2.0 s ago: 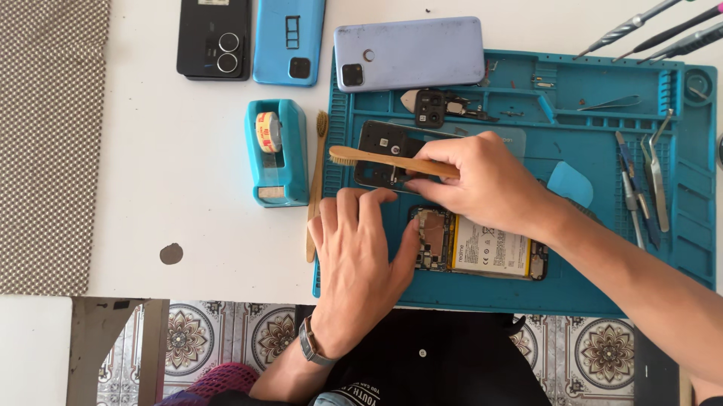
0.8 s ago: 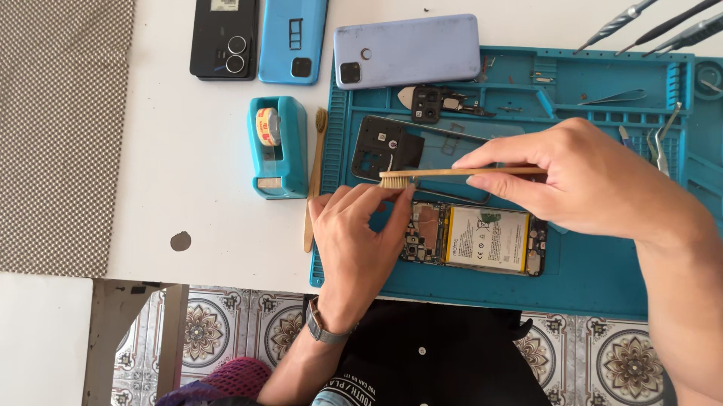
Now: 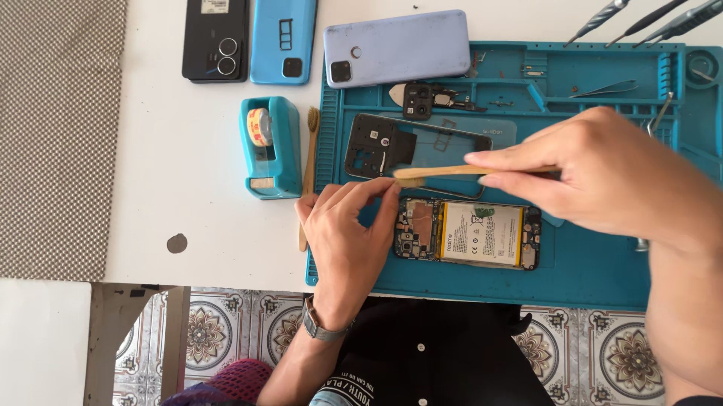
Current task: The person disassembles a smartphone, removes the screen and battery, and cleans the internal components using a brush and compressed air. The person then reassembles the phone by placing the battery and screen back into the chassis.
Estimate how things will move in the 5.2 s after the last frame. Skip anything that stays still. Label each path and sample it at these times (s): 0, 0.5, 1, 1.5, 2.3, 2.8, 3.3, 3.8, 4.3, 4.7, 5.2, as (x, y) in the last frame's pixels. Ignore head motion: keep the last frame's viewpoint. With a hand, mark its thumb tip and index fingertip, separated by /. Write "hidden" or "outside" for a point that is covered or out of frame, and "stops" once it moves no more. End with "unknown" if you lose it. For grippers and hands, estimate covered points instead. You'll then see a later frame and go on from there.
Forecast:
bamboo toothbrush with pale bristles: (480, 170) (495, 249) (501, 273) (478, 267) (480, 274) (699, 194) (683, 206) (647, 167) (511, 298) (628, 208) (631, 197)
blue-handled metal pry tool: (607, 162) (607, 162) (607, 162) (607, 162) (607, 162) (607, 162) (607, 162) (553, 225) (498, 288) (412, 271) (563, 335)
left hand: (393, 185)/(388, 182) (413, 271)/(396, 188) (416, 265)/(399, 182) (412, 271)/(402, 186) (416, 273)/(400, 190) (421, 271)/(403, 195) (424, 271)/(404, 197) (420, 272)/(403, 203) (481, 303)/(487, 263) (433, 263)/(434, 258) (482, 320)/(479, 289)
right hand: (495, 185)/(474, 159) (524, 282)/(498, 245) (535, 298)/(506, 265) (495, 281)/(477, 249) (500, 290)/(484, 257) (681, 215)/(690, 220) (668, 226)/(676, 224) (646, 188)/(666, 183) (507, 317)/(505, 298) (640, 237)/(657, 226) (593, 347)/(571, 322)

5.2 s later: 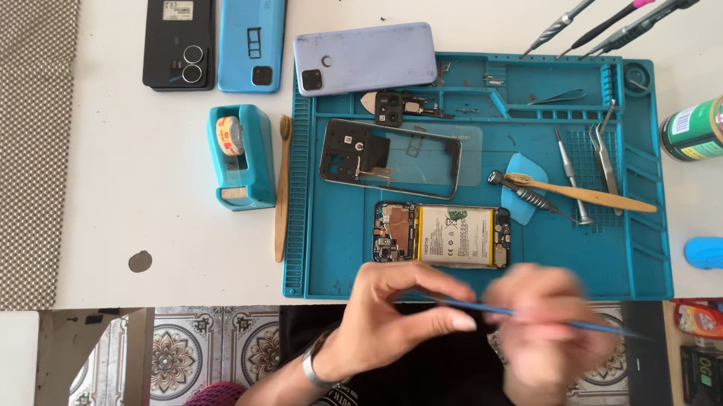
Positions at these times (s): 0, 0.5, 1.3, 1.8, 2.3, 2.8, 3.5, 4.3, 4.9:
blue-handled metal pry tool: (531, 317) (621, 279) (583, 241) (587, 241) (588, 239) (580, 231) (488, 312) (459, 333) (444, 336)
left hand: (458, 315)/(453, 285) (467, 289)/(473, 247) (430, 277)/(471, 254) (437, 279)/(472, 255) (431, 275)/(471, 255) (430, 275)/(471, 255) (397, 270)/(398, 223) (394, 265)/(402, 235) (395, 264)/(403, 237)
right hand: (560, 332)/(539, 311) (574, 246)/(563, 240) (539, 227)/(541, 223) (543, 224)/(547, 222) (544, 227)/(547, 225) (543, 220)/(544, 220) (433, 279)/(437, 266) (418, 292)/(418, 278) (420, 290)/(416, 277)

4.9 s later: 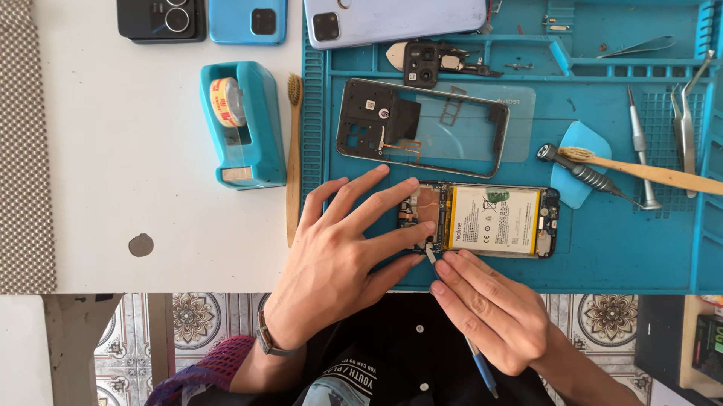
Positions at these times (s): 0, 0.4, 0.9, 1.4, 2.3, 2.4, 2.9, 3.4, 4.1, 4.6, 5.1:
bamboo toothbrush with pale bristles: (645, 171) (645, 171) (645, 171) (645, 171) (645, 171) (645, 171) (645, 171) (635, 169) (510, 256) (496, 270) (483, 261)
blue-handled metal pry tool: (464, 332) (472, 341) (473, 331) (452, 333) (578, 317) (658, 332) (680, 198) (693, 202) (585, 334) (558, 346) (544, 327)
left hand: (417, 261)/(428, 231) (414, 267)/(430, 227) (411, 269)/(430, 225) (410, 267)/(430, 226) (411, 260)/(409, 244) (407, 258)/(404, 244) (401, 244)/(395, 230) (362, 215)/(354, 208) (383, 220)/(379, 207) stops
right hand: (443, 287)/(440, 275) (434, 297)/(436, 285) (429, 290)/(429, 276) (429, 290)/(422, 275) (539, 257)/(545, 247) (604, 250)/(594, 240) (630, 198)/(645, 177) (656, 193)/(663, 171) (542, 273)/(543, 253) (514, 297)/(488, 269) (501, 288)/(472, 261)

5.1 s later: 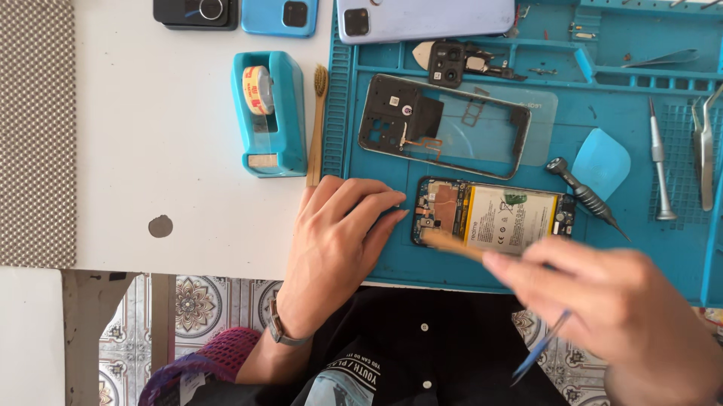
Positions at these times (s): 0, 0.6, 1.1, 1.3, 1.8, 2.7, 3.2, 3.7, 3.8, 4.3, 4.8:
bamboo toothbrush with pale bristles: (497, 261) (523, 267) (537, 275) (528, 272) (534, 264) (551, 261) (541, 262) (542, 258) stops
blue-handled metal pry tool: (556, 330) (587, 320) (558, 315) (533, 311) (539, 300) (553, 298) (550, 294) (553, 295) stops
tiny black camera module: (399, 205) (401, 180) (400, 196) (402, 198) (401, 198) (426, 231) (427, 230) hidden hidden hidden hidden
left hand: (399, 218)/(397, 198) (401, 212)/(393, 188) (399, 206)/(394, 187) (403, 209)/(395, 187) (399, 209)/(394, 192) (411, 243)/(426, 226) (419, 237)/(420, 224) (411, 251)/(422, 230) (411, 252)/(422, 230) (425, 260)/(430, 224) (423, 255)/(424, 226)
right hand: (513, 290)/(484, 261) (525, 289)/(509, 261) (534, 297)/(520, 270) (523, 295)/(510, 269) (523, 287)/(512, 261) (533, 287)/(523, 255) (531, 284)/(520, 253) (531, 280)/(523, 252) stops

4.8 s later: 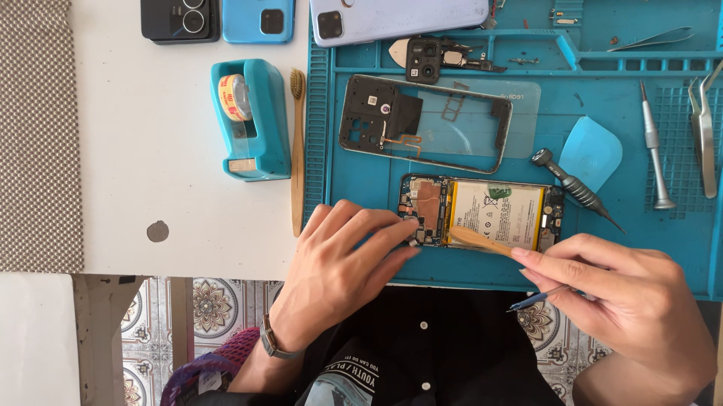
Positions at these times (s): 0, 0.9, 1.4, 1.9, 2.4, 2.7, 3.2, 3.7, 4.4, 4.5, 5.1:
bamboo toothbrush with pale bristles: (520, 254) (521, 255) (520, 255) (519, 259) (514, 265) (505, 269) (493, 258) (502, 270) (492, 265) (501, 267) (508, 253)
blue-handled metal pry tool: (552, 292) (554, 293) (553, 291) (550, 294) (541, 299) (524, 309) (506, 296) (521, 312) (506, 307) (515, 310) (539, 299)
left hand: (412, 254)/(410, 225) (410, 253)/(407, 231) (412, 255)/(405, 234) (418, 257)/(421, 237) (409, 251)/(421, 229) (402, 250)/(423, 229) stops
right hand: (532, 278)/(521, 247) (533, 277)/(522, 247) (532, 276)/(520, 247) (533, 283)/(521, 251) (526, 290)/(516, 260) (523, 303)/(507, 273) (517, 283)/(493, 257) (526, 298)/(504, 270) (514, 287)/(492, 264) (518, 289)/(499, 267) (537, 280)/(511, 248)

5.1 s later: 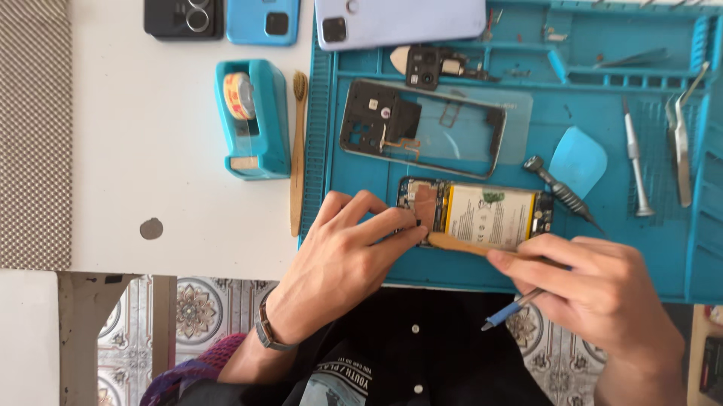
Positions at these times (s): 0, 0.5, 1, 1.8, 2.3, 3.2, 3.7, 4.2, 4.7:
bamboo toothbrush with pale bristles: (498, 254) (497, 239) (456, 254) (445, 272) (626, 310) (624, 322) (708, 209) (669, 195) (669, 195)
blue-handled metal pry tool: (528, 298) (536, 290) (494, 292) (479, 305) (541, 322) (646, 350) (698, 221) (640, 189) (640, 189)
dark grey ribbed screwdriver: (564, 192) (564, 192) (564, 192) (564, 192) (564, 192) (564, 192) (564, 192) (564, 192) outside
left hand: (393, 250)/(421, 225) (421, 256)/(418, 214) (426, 254)/(408, 219) (429, 247)/(388, 190) (444, 276)/(432, 219) (483, 276)/(475, 197) (484, 273)/(483, 218) (484, 277)/(487, 210) (483, 278)/(483, 210)
right hand: (525, 281)/(501, 249) (539, 247)/(523, 228) (530, 264)/(497, 228) (525, 240)/(503, 217) (618, 292)/(617, 246) (585, 303)/(586, 267) (656, 201)/(670, 169) (585, 203)/(604, 181) outside

